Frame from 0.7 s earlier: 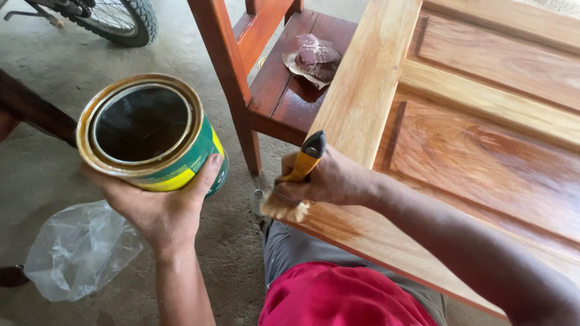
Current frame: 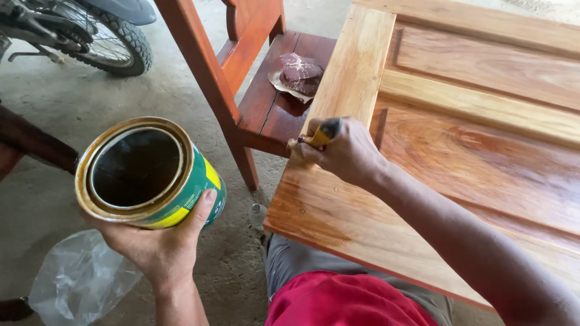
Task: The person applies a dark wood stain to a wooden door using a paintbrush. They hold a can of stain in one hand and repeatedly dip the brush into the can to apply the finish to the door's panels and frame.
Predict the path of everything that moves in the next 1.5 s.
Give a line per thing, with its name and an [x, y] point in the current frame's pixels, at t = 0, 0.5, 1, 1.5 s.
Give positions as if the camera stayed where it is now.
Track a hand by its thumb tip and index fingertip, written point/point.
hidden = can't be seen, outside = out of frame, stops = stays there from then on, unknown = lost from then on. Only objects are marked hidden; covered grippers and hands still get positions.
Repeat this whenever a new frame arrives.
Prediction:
yellow-handled paintbrush: [316, 139] [286, 218] [303, 135] [273, 202]
right hand: [301, 149]/[313, 147] [280, 230]/[283, 217] [293, 142]/[305, 137] [265, 224]/[276, 211]

